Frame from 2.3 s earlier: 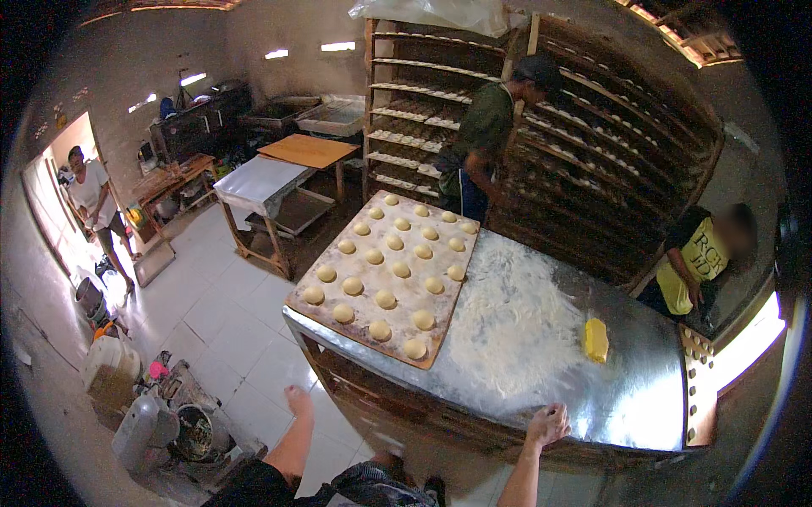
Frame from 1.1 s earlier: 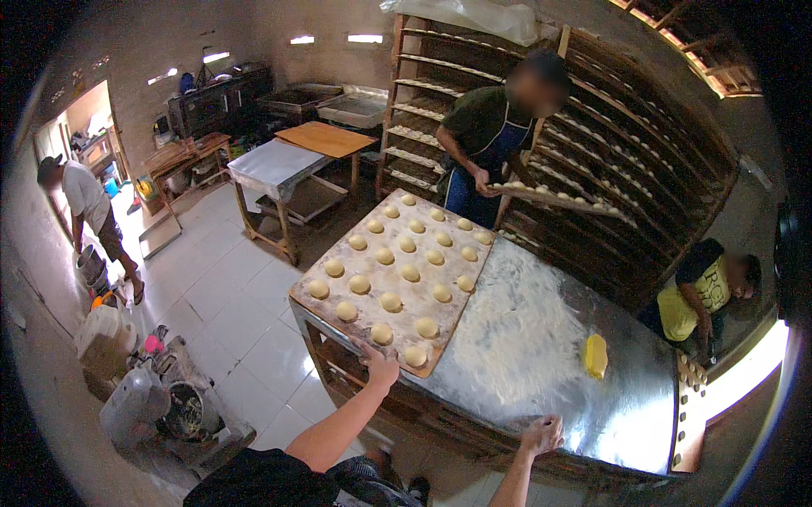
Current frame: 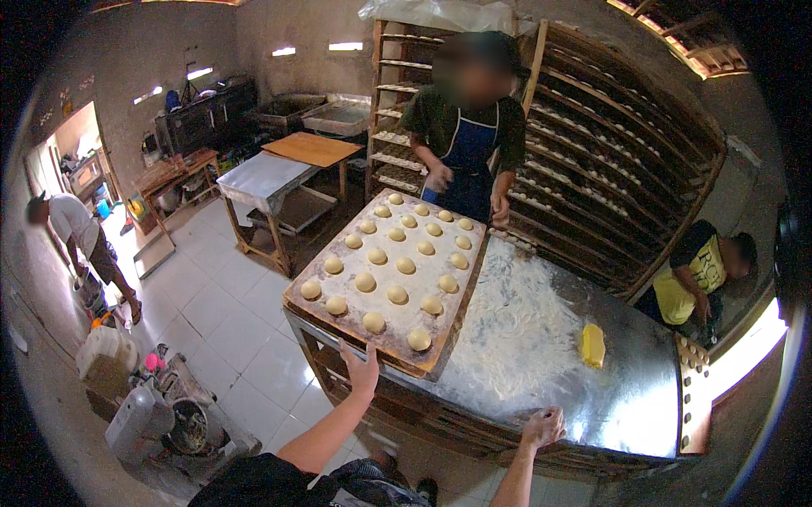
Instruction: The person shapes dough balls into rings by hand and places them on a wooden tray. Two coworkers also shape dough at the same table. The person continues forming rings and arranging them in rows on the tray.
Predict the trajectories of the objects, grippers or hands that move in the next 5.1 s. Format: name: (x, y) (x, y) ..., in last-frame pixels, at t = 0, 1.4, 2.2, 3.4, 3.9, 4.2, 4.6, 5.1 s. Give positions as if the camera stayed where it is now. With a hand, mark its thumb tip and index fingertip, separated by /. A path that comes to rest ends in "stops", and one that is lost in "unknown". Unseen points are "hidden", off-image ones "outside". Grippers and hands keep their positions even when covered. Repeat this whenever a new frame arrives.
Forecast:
left hand: (372, 342)/(339, 335) (364, 337)/(363, 349) (358, 339)/(358, 347) (380, 351)/(351, 346) (371, 345)/(341, 338) (364, 354)/(351, 348) (345, 365)/(348, 360) (282, 456)/(289, 463)
right hand: (550, 412)/(550, 412) (549, 411)/(549, 413) (547, 412)/(547, 413) (547, 415)/(547, 416) (544, 412)/(545, 414) (545, 412)/(546, 413) (543, 414)/(545, 414) (396, 469)/(396, 466)

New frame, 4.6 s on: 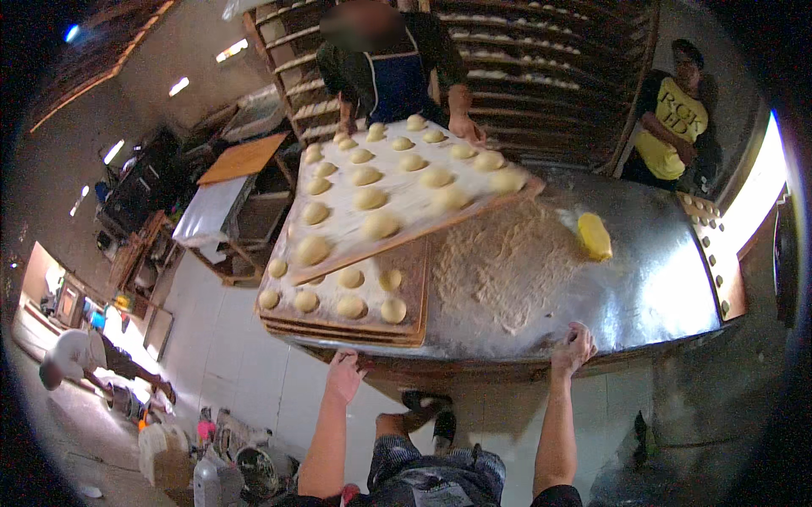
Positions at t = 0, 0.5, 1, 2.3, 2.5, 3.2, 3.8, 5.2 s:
empty wooden board: hidden hidden hidden hidden hidden (397, 396) outside (327, 230)
left hand: (350, 358)/(352, 351) (343, 461)/(353, 464) (251, 335)/(259, 328) (283, 361)/(290, 359) (321, 363)/(327, 366) (340, 374)/(341, 376) outside (267, 291)/(270, 304)
right hand: (570, 331)/(571, 331) (450, 432)/(449, 428) (439, 341)/(450, 335) (493, 354)/(497, 348) (505, 411)/(513, 410) (466, 385)/(467, 384) outside (426, 286)/(443, 286)

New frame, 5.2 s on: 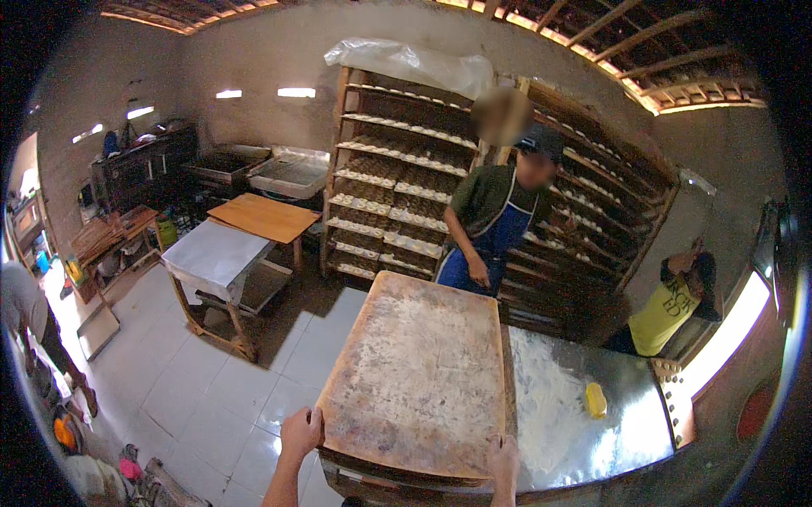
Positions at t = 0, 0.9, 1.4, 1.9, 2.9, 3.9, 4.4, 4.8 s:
empty wooden board: (419, 374) (418, 376) (423, 376) (584, 302) (584, 302) (584, 302) (584, 302) hidden
pale dough piece: hidden hidden hidden hidden (458, 466) (533, 457) (531, 466) (543, 448)
pale dough piece: hidden hidden hidden hidden (437, 456) (532, 439) stops
left hand: (319, 410)/(311, 420) (397, 388)/(390, 363) (341, 394)/(317, 383) (286, 386)/(283, 381) (430, 459)/(422, 453) (515, 414)/(520, 397) (527, 439)/(527, 431) (551, 444)/(540, 444)
right hand: (494, 436)/(499, 436) (435, 396)/(455, 375) (482, 419)/(501, 414) (516, 440)/(531, 431) (450, 472)/(461, 463) (532, 404)/(536, 389) (533, 455)/(535, 444) (548, 451)/(545, 434)

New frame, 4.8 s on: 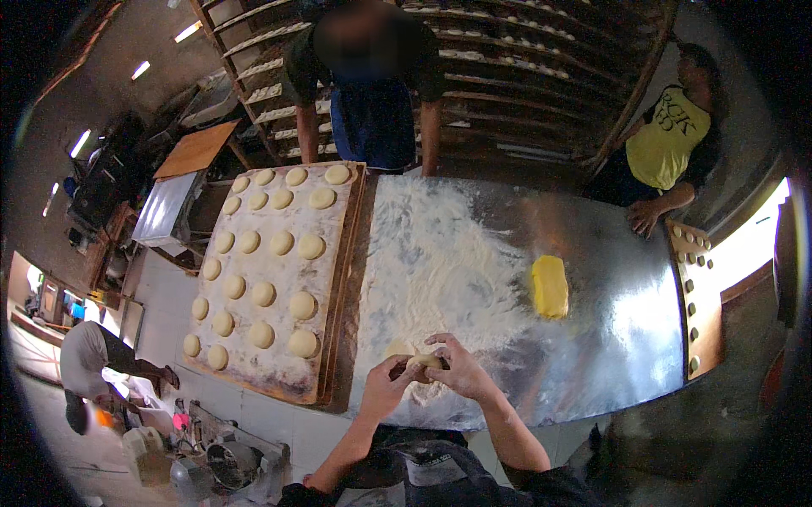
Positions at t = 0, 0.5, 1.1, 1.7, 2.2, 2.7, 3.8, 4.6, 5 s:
pale dough piece: (425, 366) (404, 368) (355, 383) (302, 398) (295, 389) (303, 358) (294, 383) stops
pale dough piece: (302, 342) (302, 342) (302, 342) (302, 342) (302, 342) (302, 342) (311, 340) (445, 314) (428, 327)
pale dough piece: (261, 335) (261, 335) (261, 335) (261, 335) (261, 335) (261, 335) (266, 331) (406, 310) (407, 328)
left hand: (419, 367)/(415, 361) (395, 377)/(388, 355) (355, 380)/(349, 367) (297, 380)/(300, 371) (295, 370)/(297, 358) (300, 351)/(300, 335) (281, 344)/(265, 324) (403, 314)/(406, 298) (423, 344)/(419, 336)
right hand: (427, 373)/(430, 343) (404, 378)/(400, 347) (352, 361)/(346, 349) (307, 388)/(301, 358) (306, 383)/(300, 350) (308, 352)/(331, 335) (319, 348)/(330, 329) (448, 331)/(446, 308) (432, 336)/(435, 315)

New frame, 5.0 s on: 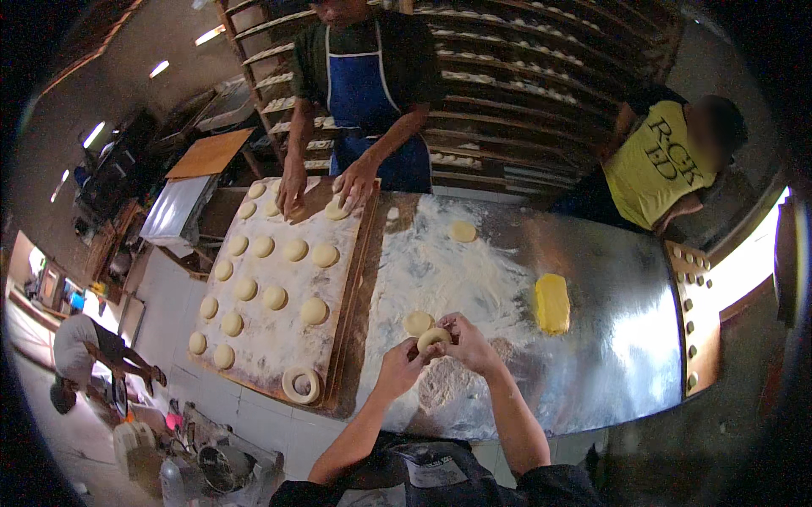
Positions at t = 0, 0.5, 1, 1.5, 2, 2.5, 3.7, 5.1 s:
pale dough piece: (434, 338) (410, 346) (353, 366) (274, 347) (259, 337) (254, 371) stops
pale dough piece: (413, 339) (414, 362) stops
pale dough piece: (313, 311) (313, 311) (313, 311) (313, 311) (313, 311) (313, 311) (425, 336) (338, 339)
pale dough piece: (274, 297) (274, 297) (274, 297) (274, 297) (274, 297) (274, 297) (373, 335) hidden
left hand: (428, 355)/(425, 346) (401, 351)/(394, 331) (342, 349)/(342, 338) (285, 342)/(291, 338) (268, 335)/(272, 331) (257, 334)/(248, 326) (378, 340)/(382, 325) (351, 337)/(350, 331)
right hand: (437, 347)/(440, 327) (411, 340)/(409, 319) (384, 340)/(357, 333) (285, 341)/(297, 322) (267, 334)/(279, 319) (262, 331)/(285, 312) (422, 342)/(433, 328) (396, 326)/(368, 317)

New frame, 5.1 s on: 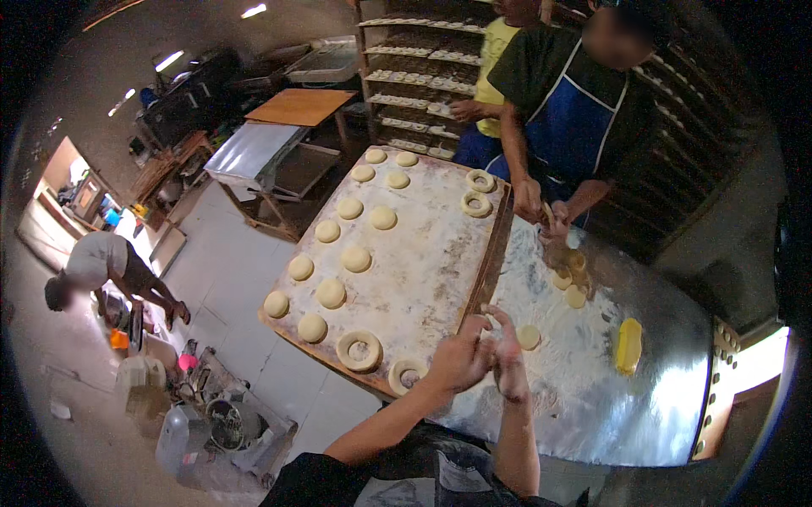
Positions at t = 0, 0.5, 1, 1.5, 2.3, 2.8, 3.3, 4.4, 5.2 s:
pale dough piece: (407, 376) (407, 376) (407, 376) (407, 376) (411, 366) (426, 348) (407, 364) (414, 370) (414, 370)
pale dough piece: (509, 368) (509, 368) (509, 368) (509, 368) (509, 368) (509, 368) (509, 368) (530, 386) (513, 369)
pale dough piece: (490, 340) (452, 334) (456, 330) (440, 314) (432, 321) stops
left hand: (489, 338)/(484, 330) (448, 307)/(447, 301) (448, 300)/(448, 298) (428, 304)/(427, 279) (408, 364)/(406, 352) (428, 349)/(429, 343) (405, 338)/(400, 316) (528, 391)/(530, 376) (505, 351)/(507, 346)
right hand: (545, 337)/(507, 320) (504, 316)/(470, 278) (488, 318)/(469, 286) (446, 321)/(477, 291) (429, 368)/(433, 364) (449, 353)/(437, 335) (433, 359)/(472, 340) (529, 390)/(554, 367) (536, 367)/(521, 346)

